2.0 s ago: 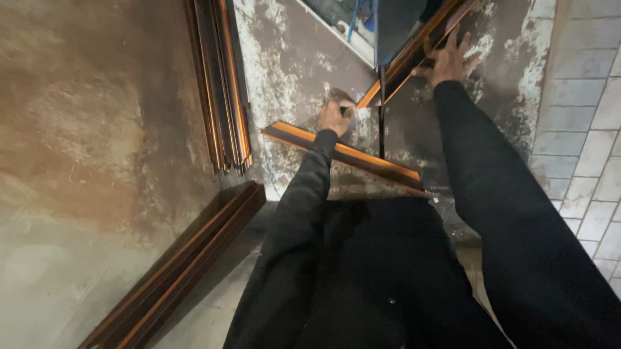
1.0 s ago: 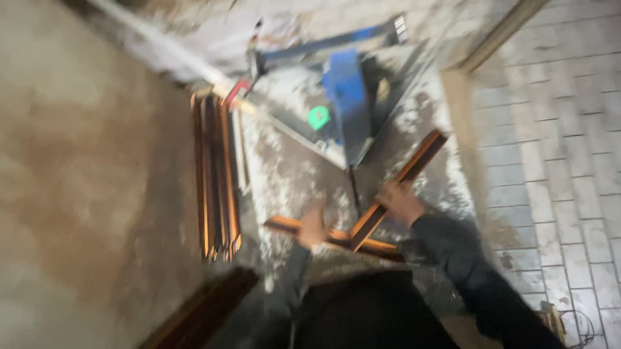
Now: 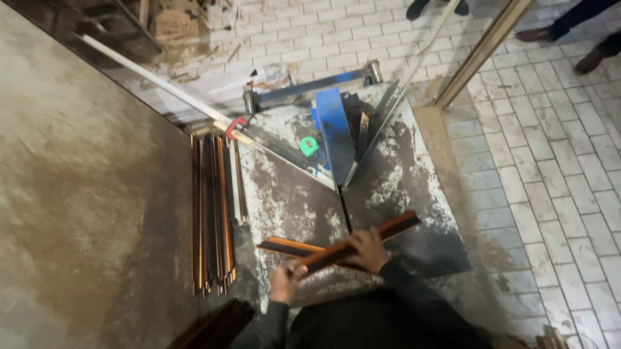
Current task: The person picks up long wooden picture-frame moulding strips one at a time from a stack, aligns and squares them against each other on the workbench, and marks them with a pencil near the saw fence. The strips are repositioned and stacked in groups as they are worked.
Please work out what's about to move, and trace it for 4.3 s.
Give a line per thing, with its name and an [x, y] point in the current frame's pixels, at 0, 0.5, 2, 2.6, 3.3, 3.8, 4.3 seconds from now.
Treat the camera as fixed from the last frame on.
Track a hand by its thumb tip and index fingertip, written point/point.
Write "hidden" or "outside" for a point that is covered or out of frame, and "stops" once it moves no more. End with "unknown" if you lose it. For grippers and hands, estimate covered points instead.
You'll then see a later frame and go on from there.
short brown and orange moulding strip: [355, 243] [317, 201] [291, 177] stops
left hand: [304, 266]/[297, 262] [262, 182]/[249, 177] [300, 166]/[278, 146] [316, 177]/[290, 157] stops
right hand: [351, 257]/[348, 236] [360, 233]/[364, 215] [339, 195]/[341, 193] [342, 193]/[343, 194] [343, 192]/[343, 193] [343, 195]/[344, 195] [351, 199]/[349, 196]

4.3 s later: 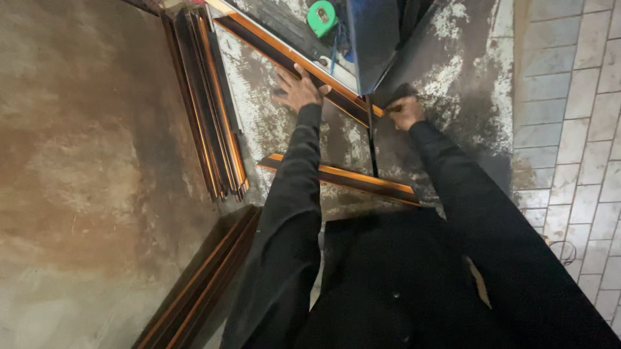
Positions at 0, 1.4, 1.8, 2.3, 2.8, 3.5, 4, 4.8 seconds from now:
short brown and orange moulding strip: [296, 69] [352, 207] [352, 207] [353, 201] [352, 200] [367, 194] [479, 204] [473, 134]
left hand: [336, 83]/[292, 49] [378, 279]/[372, 256] [331, 280]/[326, 268] [260, 297]/[249, 287] [296, 292]/[287, 283] [309, 286]/[298, 280] [366, 254]/[361, 242] [490, 228]/[485, 211]
right hand: [386, 109]/[383, 104] [391, 271]/[392, 264] [380, 279]/[379, 268] [416, 252]/[434, 233] [412, 243]/[420, 227] [414, 239]/[421, 228] [502, 263]/[504, 259] [490, 145]/[496, 135]

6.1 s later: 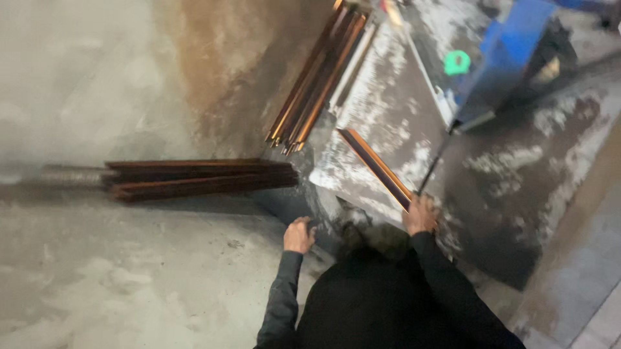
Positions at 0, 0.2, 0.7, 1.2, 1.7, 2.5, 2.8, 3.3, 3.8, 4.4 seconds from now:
short brown and orange moulding strip: [378, 174] [382, 168] [322, 141] [310, 136] [367, 81] [387, 78] stops
left hand: [314, 229]/[311, 219] [310, 227]/[307, 217] [340, 187]/[322, 170] [317, 166]/[311, 154] [373, 106]/[364, 92] [356, 123]/[354, 119] [293, 155]/[289, 148] [166, 184]/[141, 182] [152, 188]/[134, 185] [168, 187]/[160, 179]
right hand: [402, 212]/[413, 193] [405, 209]/[417, 191] [324, 172]/[331, 162] [342, 127]/[350, 123] [351, 153]/[360, 147] [354, 152]/[363, 148] [352, 118]/[361, 115] [365, 129]/[375, 125] [400, 178]/[409, 176] [404, 184]/[410, 180]

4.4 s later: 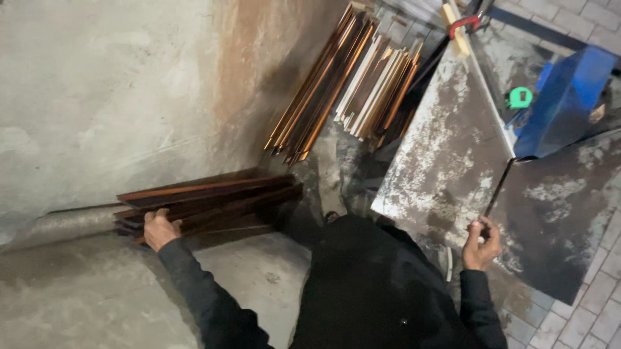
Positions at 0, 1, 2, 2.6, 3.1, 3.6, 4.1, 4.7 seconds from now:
long brown and orange moulding strip: [215, 217] [236, 212] [481, 141] [603, 180] [586, 157] [548, 167] [532, 172] [524, 176]
left hand: [174, 220]/[164, 211] [239, 217]/[224, 213] [323, 243]/[326, 225] [423, 226]/[411, 224] [489, 185]/[483, 179] [484, 181]/[483, 176] [475, 180]/[472, 178] [473, 181]/[470, 178]
right hand: [478, 221]/[482, 217] [427, 211]/[430, 202] [446, 166]/[512, 140] [528, 196]/[565, 184] [516, 177]/[550, 159] [516, 178]/[545, 155] [511, 181]/[539, 158] [511, 180]/[540, 158]

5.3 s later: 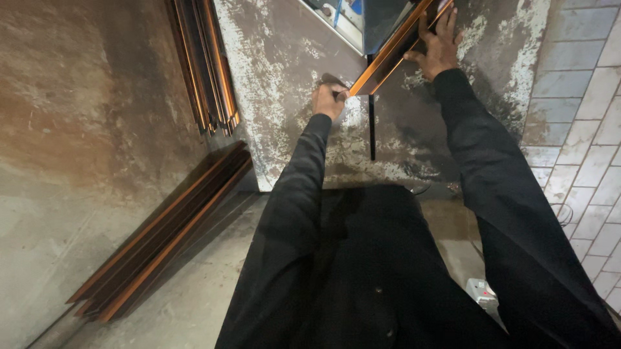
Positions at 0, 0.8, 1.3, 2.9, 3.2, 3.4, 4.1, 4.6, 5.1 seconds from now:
long brown and orange moulding strip: [408, 41] [407, 40] [408, 38] [428, 63] [457, 79] [461, 97] [435, 202] [413, 182] [391, 156]
left hand: [350, 89]/[347, 86] [351, 87]/[348, 84] [349, 90]/[348, 86] [304, 130]/[302, 127] unknown
right hand: [398, 55]/[417, 2] [397, 55]/[419, 1] [397, 56]/[417, 9] [403, 96]/[416, 46] [414, 118]/[407, 98] [392, 165]/[378, 147] [386, 201]/[382, 186] [427, 188]/[440, 168] [431, 198]/[443, 179]

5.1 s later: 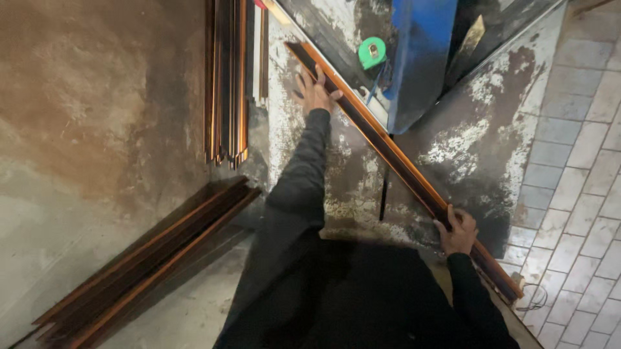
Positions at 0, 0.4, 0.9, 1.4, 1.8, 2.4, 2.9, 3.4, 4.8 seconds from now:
long brown and orange moulding strip: [404, 170] [391, 158] [388, 156] [385, 157] [385, 155] [328, 116] [337, 247] [341, 242] [341, 242]
brown and orange moulding piece: hidden hidden hidden hidden hidden [460, 234] [457, 267] [429, 186] [415, 187]
left hand: [346, 92]/[317, 55] [334, 82]/[307, 47] [331, 80]/[304, 43] [361, 118]/[333, 79] [361, 117]/[333, 78] [355, 140]/[325, 105] [356, 264]/[335, 241] [350, 232]/[348, 223] [371, 215]/[363, 208]
right hand: [434, 220]/[449, 202] [425, 212]/[437, 195] [419, 208]/[432, 193] [432, 224]/[446, 206] [439, 233]/[452, 220] [455, 252]/[470, 230] [457, 275]/[457, 258] [422, 201]/[446, 180] [402, 197]/[429, 163]

